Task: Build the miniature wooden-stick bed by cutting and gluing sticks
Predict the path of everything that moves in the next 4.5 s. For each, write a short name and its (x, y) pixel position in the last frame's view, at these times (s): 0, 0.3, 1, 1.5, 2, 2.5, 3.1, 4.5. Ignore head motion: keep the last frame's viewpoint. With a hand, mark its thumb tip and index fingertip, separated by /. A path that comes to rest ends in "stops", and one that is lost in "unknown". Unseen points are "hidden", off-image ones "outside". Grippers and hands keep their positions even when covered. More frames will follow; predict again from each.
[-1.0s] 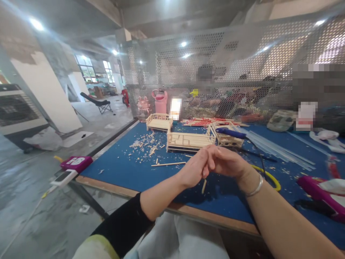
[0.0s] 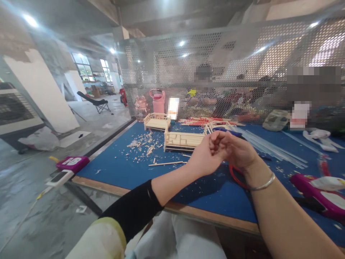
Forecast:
short wooden stick: (210, 161) (214, 155) (215, 157) (201, 162) (198, 161) stops
left hand: (229, 151)/(218, 139) (196, 153)/(195, 164) (172, 155)/(172, 158) (181, 154)/(181, 157) (189, 163)/(189, 161) (190, 165)/(189, 165) (190, 165)/(189, 166) (180, 157)/(187, 157)
right hand: (222, 134)/(214, 142) (242, 117)/(230, 128) (218, 165)/(223, 167) (210, 163)/(203, 161) (202, 154)/(201, 151) (204, 144)/(206, 137) (209, 151)/(207, 130) unknown

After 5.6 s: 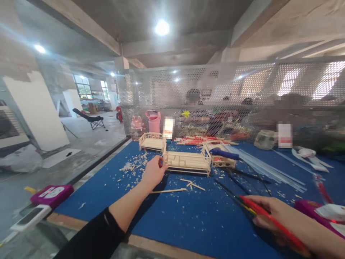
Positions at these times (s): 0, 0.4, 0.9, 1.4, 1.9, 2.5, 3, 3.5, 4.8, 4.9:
red and yellow handled scissors: (249, 206) (243, 147) (225, 162) (227, 159) (226, 160) (220, 163) (222, 162) (221, 162) (238, 157) (234, 159)
miniature wooden-stick bed: (187, 162) (187, 162) (189, 163) (188, 157) (187, 158) (186, 161) (187, 160) (187, 161) (180, 156) (179, 154)
left hand: (166, 166)/(164, 164) (160, 139)/(161, 140) (168, 150)/(169, 152) (162, 142)/(168, 149) (165, 145)/(168, 150) (162, 147)/(165, 149) (158, 145)/(168, 147) (166, 147)/(168, 149) (158, 143)/(160, 145) (155, 143)/(158, 143)
right hand: (250, 221)/(240, 209) (229, 159)/(230, 138) (214, 163)/(218, 156) (215, 163)/(218, 150) (213, 162)/(216, 150) (212, 166)/(213, 156) (211, 164)/(213, 155) (212, 164)/(213, 157) (224, 158)/(229, 151) (219, 159)/(223, 151)

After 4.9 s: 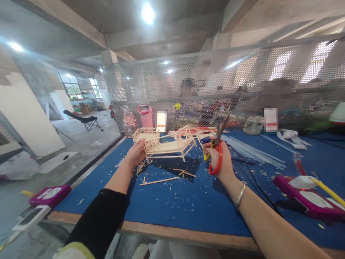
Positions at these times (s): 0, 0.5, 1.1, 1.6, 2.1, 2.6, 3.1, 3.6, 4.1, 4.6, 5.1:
miniature wooden-stick bed: (170, 147) (166, 143) (171, 150) (174, 152) (176, 153) (177, 152) (177, 152) (177, 153) (173, 150) stops
left hand: (147, 139)/(150, 139) (143, 138)/(146, 135) (149, 139)/(149, 141) (152, 141)/(153, 141) (155, 150)/(154, 142) (149, 156)/(146, 156) (160, 148)/(162, 147) (160, 148)/(161, 147) (155, 141)/(154, 138) (153, 144)/(154, 146) (150, 142)/(149, 139)

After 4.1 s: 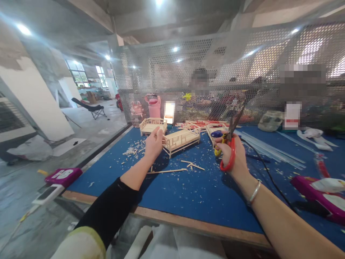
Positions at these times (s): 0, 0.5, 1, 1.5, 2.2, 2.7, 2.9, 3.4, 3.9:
left hand: (162, 131)/(161, 128) (160, 133)/(161, 136) (157, 132)/(156, 129) (171, 142)/(171, 141) (164, 133)/(163, 137) (164, 136)/(161, 138) (163, 136)/(160, 139) (163, 133)/(162, 137) (161, 131)/(161, 131)

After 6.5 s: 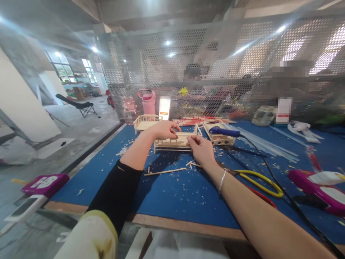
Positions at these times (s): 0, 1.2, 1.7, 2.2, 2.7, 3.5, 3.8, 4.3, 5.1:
red and yellow handled scissors: (248, 180) (248, 180) (238, 179) (237, 180) (229, 170) (239, 193) stops
blue-handled cutting pliers: (240, 152) (240, 152) (240, 152) (240, 152) (240, 152) (240, 152) (233, 152) (241, 146) (210, 140)
small wooden stick piece: (180, 134) (206, 149) (192, 152) (167, 154) (198, 150) (191, 157) (191, 159) (189, 153) (193, 144)
left hand: (175, 138)/(180, 133) (208, 150)/(209, 156) (192, 156)/(191, 160) (166, 154)/(163, 164) (205, 155)/(204, 156) (192, 161)/(190, 166) (192, 162)/(190, 167) (189, 155)/(188, 165) (192, 146)/(198, 153)
right hand: (188, 137)/(185, 140) (204, 146)/(207, 145) (239, 176)/(235, 174) (236, 182)/(232, 173) (226, 180)/(214, 163) (241, 165)/(241, 173) (235, 160)/(238, 165) (238, 147)/(245, 155) (207, 154)/(193, 137)

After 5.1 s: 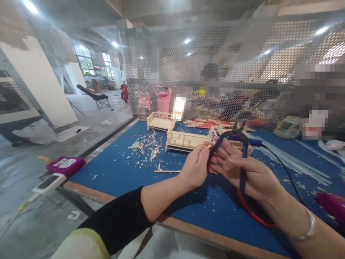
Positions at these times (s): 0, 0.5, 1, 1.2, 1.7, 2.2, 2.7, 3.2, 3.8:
red and yellow handled scissors: (249, 205) (249, 205) (249, 205) (249, 205) (249, 205) (249, 205) (249, 205) (249, 205) (254, 192)
blue-handled cutting pliers: (233, 144) (223, 151) (223, 154) (223, 155) (240, 146) (225, 150) (218, 151) (223, 159) (206, 173)
small wooden stick piece: (209, 146) (209, 144) (207, 146) (207, 147) (207, 143) (206, 143) (207, 145) (194, 135) (204, 148)
left hand: (208, 148)/(214, 156) (210, 145)/(213, 145) (210, 148)/(212, 153) (209, 149)/(211, 154) (211, 146)/(211, 147) (208, 145)/(207, 146) (211, 148)/(209, 149) (199, 137)/(197, 138) (212, 152)/(204, 151)
right hand: (225, 158)/(210, 139) (228, 168)/(212, 146) (221, 159)/(211, 151) (222, 160)/(211, 154) (226, 158)/(215, 157) (229, 165)/(220, 137) (226, 167)/(214, 142) (229, 170)/(217, 151) (252, 194)/(248, 185)

